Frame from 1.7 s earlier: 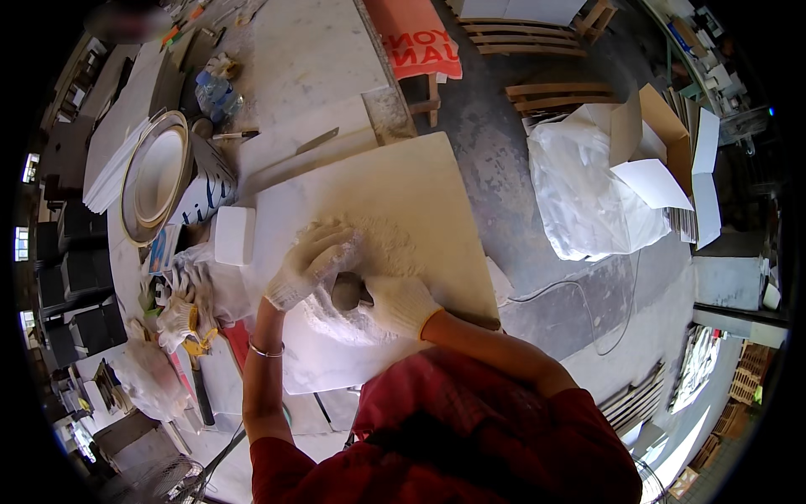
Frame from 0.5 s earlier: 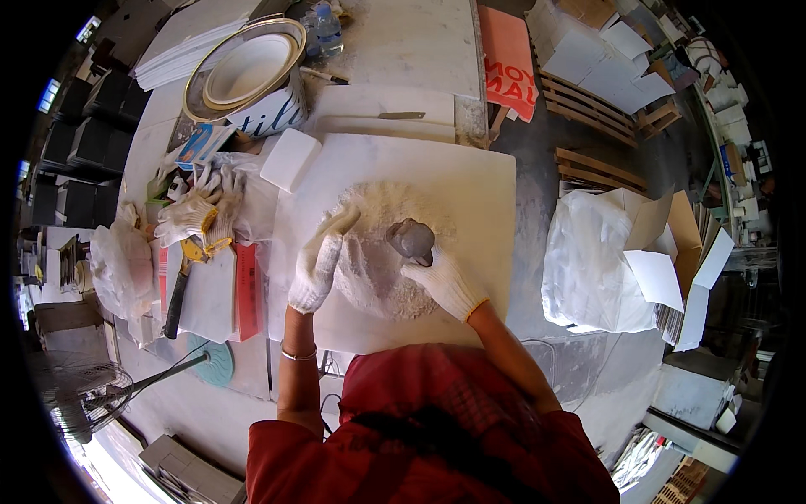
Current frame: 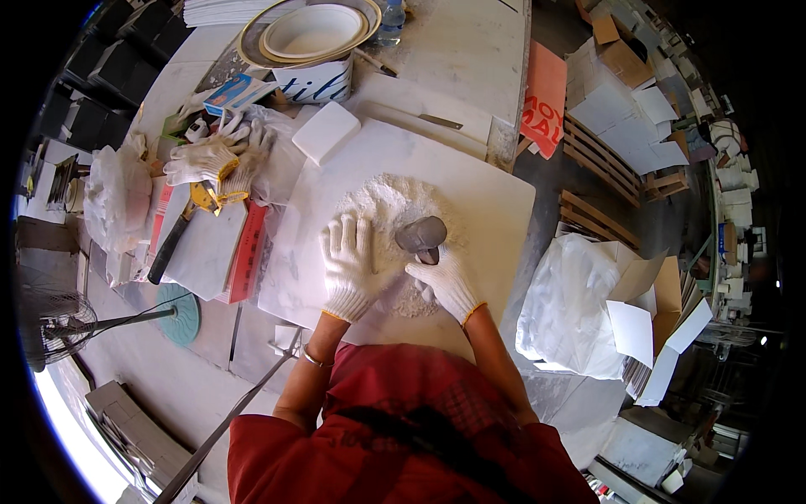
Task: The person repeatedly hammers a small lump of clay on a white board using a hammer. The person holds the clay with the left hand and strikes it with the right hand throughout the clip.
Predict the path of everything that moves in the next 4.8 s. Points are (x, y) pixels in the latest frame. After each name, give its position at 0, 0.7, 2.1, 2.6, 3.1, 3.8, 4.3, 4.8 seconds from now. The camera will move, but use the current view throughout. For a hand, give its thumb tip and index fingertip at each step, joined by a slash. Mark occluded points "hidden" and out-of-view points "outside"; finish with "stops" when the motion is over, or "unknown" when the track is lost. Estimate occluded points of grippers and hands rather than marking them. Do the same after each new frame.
short-handled steel sledge hammer: (423, 237) (443, 226) (430, 232) (422, 234) (428, 229) (449, 228) (440, 228) (437, 229)
right hand: (407, 264)/(415, 260) (419, 249)/(427, 244) (416, 258)/(422, 254) (408, 257)/(416, 251) (414, 251)/(421, 248) (426, 256)/(431, 247) (421, 257)/(428, 249) (419, 261)/(426, 252)

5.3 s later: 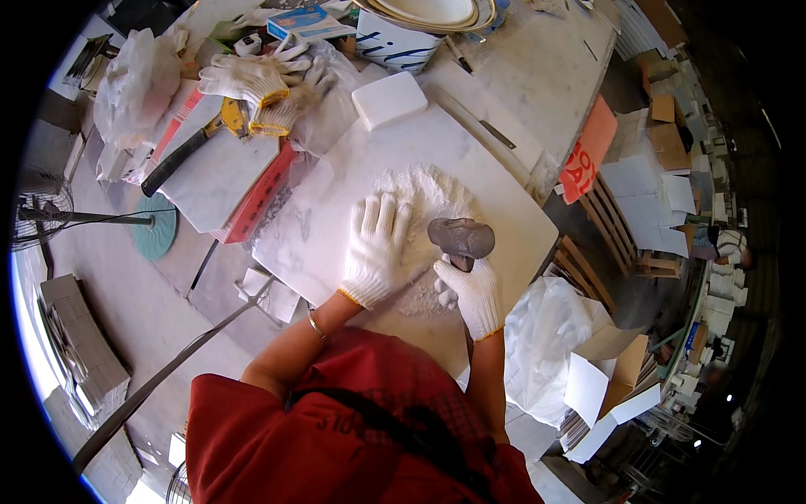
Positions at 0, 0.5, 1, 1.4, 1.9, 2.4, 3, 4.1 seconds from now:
short-handled steel sledge hammer: (461, 239) (463, 238) (457, 241) (442, 239) (443, 240) (441, 239) (445, 234) (451, 234)
right hand: (437, 260)/(445, 256) (439, 258)/(446, 256) (434, 259)/(441, 258) (421, 257)/(432, 248) (425, 257)/(433, 254) (420, 253)/(427, 255) (426, 254)/(433, 255) (428, 256)/(437, 255)

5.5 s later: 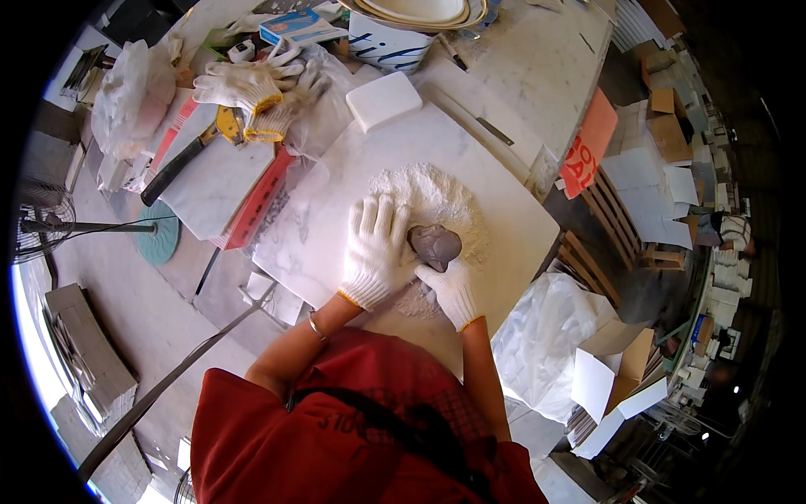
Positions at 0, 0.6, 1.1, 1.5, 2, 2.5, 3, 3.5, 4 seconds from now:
short-handled steel sledge hammer: (436, 246) (442, 237) (442, 237) (433, 248) (442, 243) (467, 270) (491, 328) (482, 331) (484, 330)
left hand: (419, 256)/(405, 205) (418, 256)/(405, 209) (423, 254)/(406, 208) (419, 253)/(403, 209) (426, 258)/(407, 210) (406, 252)/(403, 211) (433, 204)/(443, 176) (411, 151)/(426, 143) (443, 231)/(456, 220)
right hand: (420, 267)/(429, 264) (423, 258)/(429, 257) (424, 258)/(432, 260) (421, 268)/(429, 268) (421, 263)/(431, 258) (444, 290)/(448, 279) (470, 335)/(471, 334) (462, 338)/(463, 338) (464, 336)/(463, 338)

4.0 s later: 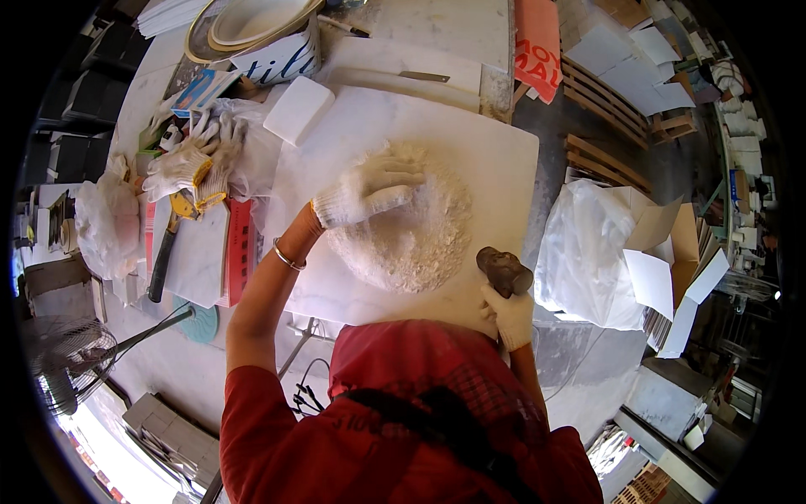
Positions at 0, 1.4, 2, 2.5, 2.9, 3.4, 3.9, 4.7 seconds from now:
short-handled steel sledge hammer: (504, 272) (496, 265) (414, 213) (417, 206) (424, 209) (432, 208) (439, 204) (414, 194)
left hand: (405, 196)/(418, 178) (427, 252)/(427, 214) (411, 238)/(366, 201) (407, 229)/(365, 195) (408, 229)/(367, 194) (407, 231)/(368, 196) (409, 231)/(367, 194) (404, 226)/(365, 190)
right hand: (485, 286)/(487, 288) (479, 279)/(483, 277) (407, 233)/(417, 225) (408, 227)/(414, 218) (410, 230)/(417, 217) (416, 233)/(424, 214) (414, 229)/(421, 220) (405, 223)/(411, 216)

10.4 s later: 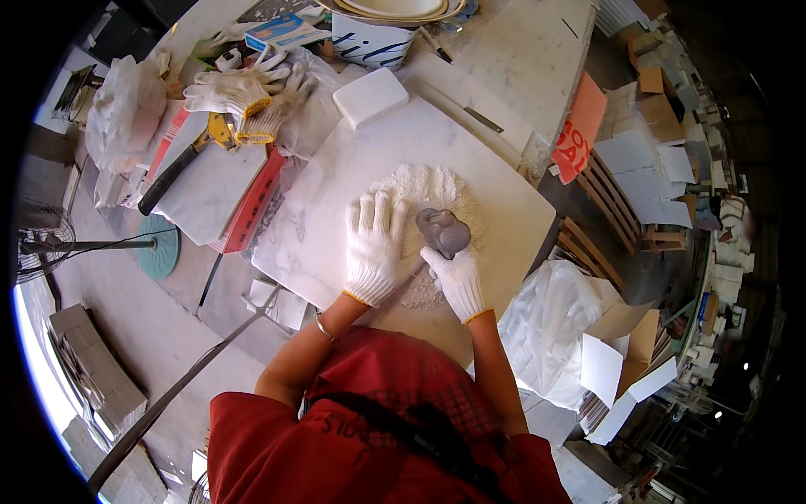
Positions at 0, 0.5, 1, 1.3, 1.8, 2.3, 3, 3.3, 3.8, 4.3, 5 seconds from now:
short-handled steel sledge hammer: (443, 233) (456, 235) (465, 235) (450, 228) (447, 230) (441, 227) (469, 228) (439, 228) (438, 230) (438, 235) (447, 224)

